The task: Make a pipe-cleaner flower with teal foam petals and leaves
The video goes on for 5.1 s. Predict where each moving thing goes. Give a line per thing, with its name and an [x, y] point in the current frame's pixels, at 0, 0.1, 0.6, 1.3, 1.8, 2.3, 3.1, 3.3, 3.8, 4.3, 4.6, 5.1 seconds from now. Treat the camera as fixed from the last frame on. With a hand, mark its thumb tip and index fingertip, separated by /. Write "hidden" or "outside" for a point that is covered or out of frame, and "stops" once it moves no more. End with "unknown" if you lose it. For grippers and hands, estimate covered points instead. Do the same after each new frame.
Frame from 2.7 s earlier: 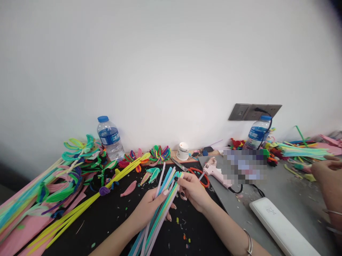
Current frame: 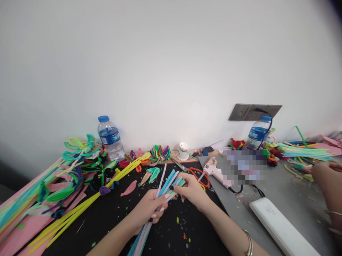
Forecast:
left hand: [171, 192]/[170, 202] [170, 191]/[170, 201] [168, 189]/[170, 195] [170, 191]/[175, 198] [170, 190]/[177, 197] [169, 190]/[177, 198] [168, 189]/[174, 201] [167, 187]/[171, 201] [169, 188]/[172, 208] [170, 191]/[171, 208] [169, 189]/[172, 201] [170, 190]/[173, 203]
right hand: [173, 187]/[176, 187] [174, 186]/[178, 187] [182, 171]/[185, 176] [174, 182]/[176, 190] [175, 180]/[179, 188] [175, 181]/[177, 187] [174, 181]/[175, 188] [175, 181]/[176, 187] [175, 181]/[177, 187] [175, 178]/[178, 187] [176, 179]/[178, 188] [174, 181]/[177, 189]

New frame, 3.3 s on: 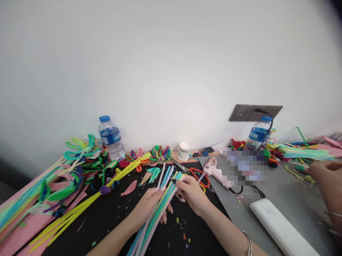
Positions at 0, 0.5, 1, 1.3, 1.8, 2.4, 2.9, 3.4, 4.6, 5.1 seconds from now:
bundle of pastel pipe cleaners: [157, 210] [157, 210] [158, 210] [159, 211] [160, 212] [161, 213] [162, 213] [163, 214] [170, 215] [169, 215]
left hand: [167, 187]/[171, 201] [168, 188]/[171, 208] [170, 191]/[170, 208] [168, 189]/[171, 201] [169, 190]/[173, 203] [170, 193]/[174, 205] [171, 195]/[173, 215] [173, 198]/[174, 213] [180, 215]/[174, 225] [177, 212]/[174, 221]
right hand: [174, 181]/[176, 187] [175, 181]/[177, 187] [175, 178]/[177, 187] [175, 179]/[178, 188] [174, 182]/[177, 189] [173, 184]/[175, 189] [174, 182]/[177, 189] [174, 181]/[177, 188] [181, 172]/[181, 182] [187, 167]/[183, 166]

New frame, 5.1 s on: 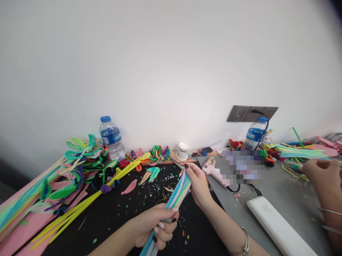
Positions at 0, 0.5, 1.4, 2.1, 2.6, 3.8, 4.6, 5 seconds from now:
bundle of pastel pipe cleaners: [169, 212] [168, 214] [166, 212] [164, 210] [163, 211] [145, 202] [164, 190] [170, 188]
left hand: [177, 209]/[173, 218] [173, 200]/[179, 216] [176, 201]/[175, 212] [173, 205]/[165, 214] [162, 183]/[159, 201] [148, 177]/[139, 185] [167, 170]/[169, 173] [165, 162]/[168, 163]
right hand: [186, 166]/[183, 165] [186, 168]/[185, 171] [173, 182]/[175, 190] [182, 172]/[182, 185] [163, 204]/[161, 209] [165, 210]/[150, 196] [160, 195]/[165, 202] [171, 184]/[173, 199]

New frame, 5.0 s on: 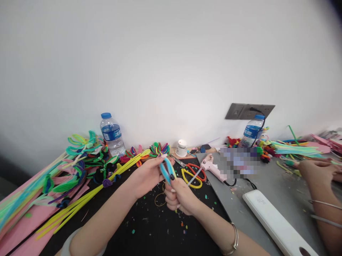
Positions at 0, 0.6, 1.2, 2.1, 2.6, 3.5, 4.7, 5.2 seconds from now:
bundle of pastel pipe cleaners: [169, 181] [166, 184] [168, 181] [162, 167] [142, 193] [142, 195] [138, 185] [141, 184]
scissors with red and yellow handles: [189, 171] [189, 171] [189, 171] [189, 171] [187, 170] [186, 157] [178, 193] [178, 194]
left hand: [164, 156]/[167, 157] [174, 163]/[175, 159] [169, 157]/[172, 157] [165, 152]/[164, 165] [146, 162]/[143, 183] [146, 164]/[149, 182] [130, 168]/[140, 180] unknown
right hand: [170, 176]/[172, 191] [166, 181]/[172, 197] [169, 180]/[172, 194] [172, 170]/[170, 180] [191, 174]/[190, 166] [184, 164]/[184, 159] [182, 193]/[183, 204] [183, 198]/[181, 209]

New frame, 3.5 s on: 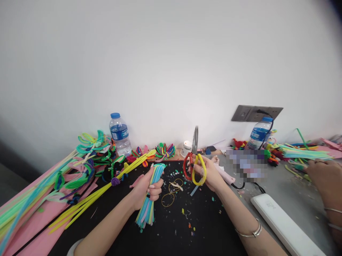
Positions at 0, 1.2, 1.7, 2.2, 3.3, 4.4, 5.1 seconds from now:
bundle of pastel pipe cleaners: [150, 195] [148, 185] [150, 184] [153, 183] [155, 183] [149, 202] [151, 197]
scissors with red and yellow handles: [194, 158] [189, 194] [189, 195] [191, 194] [188, 192] stops
left hand: [154, 164]/[157, 183] [140, 167]/[149, 180] unknown
right hand: [192, 165]/[191, 160] [194, 194]/[193, 206] [195, 198]/[191, 210] [199, 198]/[195, 210] [198, 189]/[193, 209] [200, 186]/[193, 212] [196, 180]/[189, 209]

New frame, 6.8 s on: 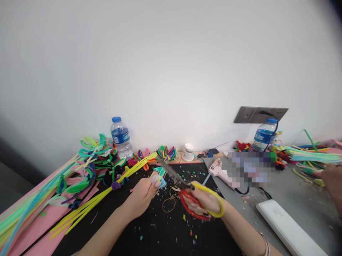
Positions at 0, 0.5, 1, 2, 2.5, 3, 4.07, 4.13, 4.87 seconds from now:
bundle of pastel pipe cleaners: [154, 186] [153, 204] [153, 207] [153, 208] [164, 207] [164, 205] [151, 185] [150, 184] [141, 194]
scissors with red and yellow handles: [189, 189] [190, 178] [188, 175] [178, 168] stops
light blue pipe cleaner: hidden hidden hidden hidden hidden [170, 203] [185, 180] stops
left hand: [160, 180]/[155, 191] [165, 177]/[160, 184] [168, 186]/[170, 182] [167, 187]/[171, 180] [166, 182]/[171, 175] [171, 184]/[175, 180] unknown
right hand: [189, 182]/[193, 202] [188, 178]/[196, 182] [188, 178]/[190, 183] [181, 185]/[178, 168] [171, 198]/[172, 200] [172, 198]/[172, 199] [182, 177]/[183, 180] [182, 177]/[183, 180] [182, 180]/[182, 184]

